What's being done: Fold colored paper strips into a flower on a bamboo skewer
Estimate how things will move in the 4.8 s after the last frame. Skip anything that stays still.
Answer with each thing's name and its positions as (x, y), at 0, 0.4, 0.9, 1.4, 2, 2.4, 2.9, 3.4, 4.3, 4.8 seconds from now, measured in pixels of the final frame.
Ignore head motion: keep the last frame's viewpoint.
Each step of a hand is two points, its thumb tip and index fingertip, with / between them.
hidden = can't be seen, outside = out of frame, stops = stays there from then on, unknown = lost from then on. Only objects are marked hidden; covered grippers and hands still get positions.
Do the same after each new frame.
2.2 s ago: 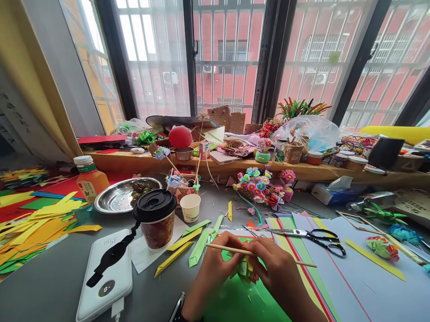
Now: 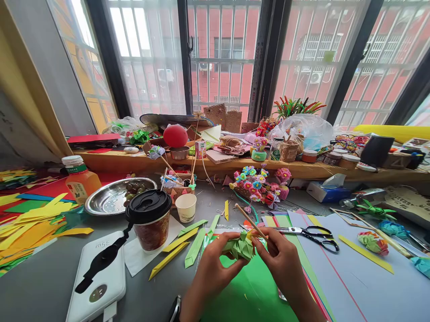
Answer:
multicolored folded paper flower: (241, 247) (242, 247) (241, 246) (241, 246) (241, 246) (237, 257) (234, 257) (232, 254) stops
bamboo skewer: (263, 236) (263, 237) (261, 241) (264, 243) (263, 247) (254, 260) (254, 259) (254, 263) (254, 265) (253, 267)
left hand: (246, 259)/(243, 239) (246, 259)/(242, 238) (245, 258)/(243, 238) (245, 259)/(243, 238) (248, 259)/(244, 239) (223, 232)/(235, 236) (236, 244)/(239, 245) (233, 238)/(236, 242) stops
right hand: (255, 239)/(252, 238) (254, 239)/(250, 239) (254, 240)/(251, 245) (255, 240)/(246, 237) (254, 243)/(249, 242) (248, 252)/(240, 248) (247, 253)/(240, 249) (247, 255)/(240, 251) stops

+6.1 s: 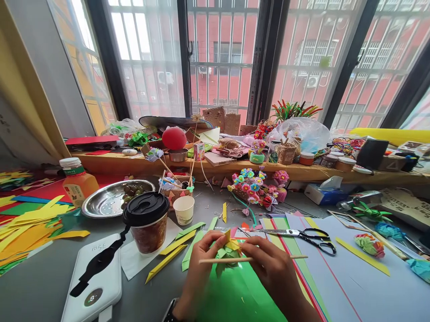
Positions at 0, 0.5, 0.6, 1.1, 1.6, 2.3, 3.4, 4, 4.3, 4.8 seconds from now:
multicolored folded paper flower: (229, 250) (238, 238) (239, 238) (232, 244) (226, 248) (229, 239) (231, 237) (233, 239) (240, 238) (238, 238)
bamboo skewer: (253, 259) (260, 246) (260, 247) (247, 270) (240, 271) (253, 250) (246, 249) (249, 253) (261, 256) (262, 257)
left hand: (227, 236)/(228, 242) (229, 248)/(233, 247) (231, 253)/(237, 251) (210, 232)/(226, 216) (226, 235)/(237, 228) (223, 240)/(228, 220) (235, 249)/(231, 226) (239, 254)/(229, 225) (227, 248)/(230, 233) (231, 252)/(234, 250)
right hand: (247, 251)/(239, 248) (248, 245)/(246, 243) (246, 244)/(245, 246) (242, 259)/(237, 262) (238, 261)/(233, 267) (244, 249)/(240, 248) (246, 245)/(239, 250) (241, 247)/(242, 252) (242, 248)/(241, 254) (241, 251)/(237, 256)

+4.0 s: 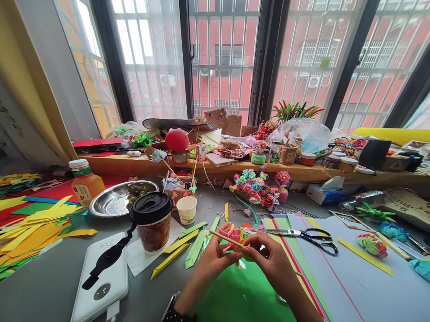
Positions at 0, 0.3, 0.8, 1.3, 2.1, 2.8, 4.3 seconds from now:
bamboo skewer: (251, 250) (262, 253) (264, 254) (264, 254) (264, 267) (260, 254) (244, 254)
left hand: (241, 251)/(232, 224) (230, 245)/(232, 230) (234, 249)/(236, 247) (233, 248)/(236, 249) (233, 249)/(236, 256) (222, 231)/(215, 217) (221, 228)/(232, 236)
right hand: (243, 244)/(244, 249) (245, 245)/(243, 251) (243, 248)/(239, 253) (243, 248)/(237, 252) (239, 251)/(240, 258) (244, 243)/(245, 250) (234, 253)/(232, 254)

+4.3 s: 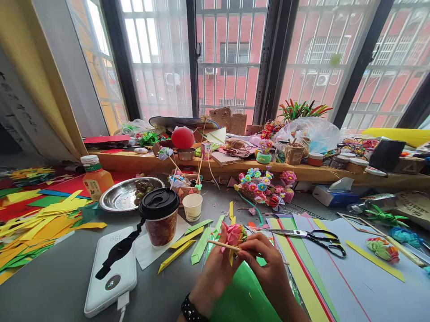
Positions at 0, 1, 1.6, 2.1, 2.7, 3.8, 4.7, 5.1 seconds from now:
multicolored folded paper flower: (234, 236) (246, 233) (241, 237) (246, 243) (245, 243) (235, 241) stops
bamboo skewer: (250, 253) (267, 252) (263, 254) (266, 265) (267, 262) (252, 254) stops
left hand: (227, 226)/(238, 234) (239, 248)/(243, 242) (235, 245)/(240, 249) (243, 250)/(244, 256) (241, 247)/(244, 245) (235, 235)/(240, 235) (229, 231)/(240, 230) (231, 231)/(245, 228)
right hand: (241, 251)/(238, 253) (250, 245)/(248, 251) (244, 248)/(239, 250) (244, 251)/(248, 257) (245, 248)/(247, 256) (245, 253)/(242, 258) (244, 255)/(241, 258) (245, 256)/(242, 263)

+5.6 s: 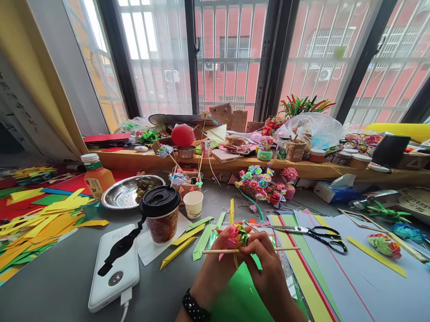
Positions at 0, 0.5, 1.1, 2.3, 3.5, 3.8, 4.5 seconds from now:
multicolored folded paper flower: (236, 236) (237, 240) (237, 238) (245, 241) (243, 243) stops
bamboo skewer: (252, 250) (254, 253) (256, 253) (269, 256) (271, 261) (272, 261) (275, 263)
left hand: (231, 228)/(242, 226) (232, 228)/(243, 226) (232, 227)/(246, 227) (245, 258)/(233, 211) (241, 253)/(244, 230) (243, 255)/(243, 229) (244, 255)/(245, 232)
right hand: (246, 251)/(244, 259) (247, 253)/(242, 261) (246, 256)/(242, 263) (246, 253)/(251, 228) (245, 256)/(248, 236) (244, 255)/(248, 234) (246, 256)/(247, 240)

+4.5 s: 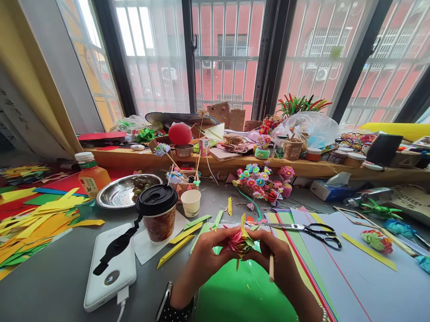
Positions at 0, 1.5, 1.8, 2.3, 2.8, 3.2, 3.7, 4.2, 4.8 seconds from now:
multicolored folded paper flower: (241, 242) (238, 235) (249, 229) (243, 230) stops
bamboo skewer: (271, 259) (278, 251) (280, 250) (271, 259) (268, 258) (272, 255) (274, 254) (270, 258) (271, 258)
left hand: (241, 252)/(243, 230) (231, 234)/(238, 226) (233, 230)/(229, 222) (242, 240)/(247, 240) (240, 239)/(246, 239) (250, 248)/(252, 237) (247, 246)/(253, 235) (244, 243)/(248, 236) (243, 243)/(248, 237)
right hand: (243, 253)/(244, 237) (253, 238)/(252, 233) (260, 231)/(261, 238) (253, 240)/(251, 242) (254, 238)/(250, 239) (256, 235)/(253, 237) (257, 234)/(255, 238) (254, 237)/(252, 241) (254, 238)/(251, 241)

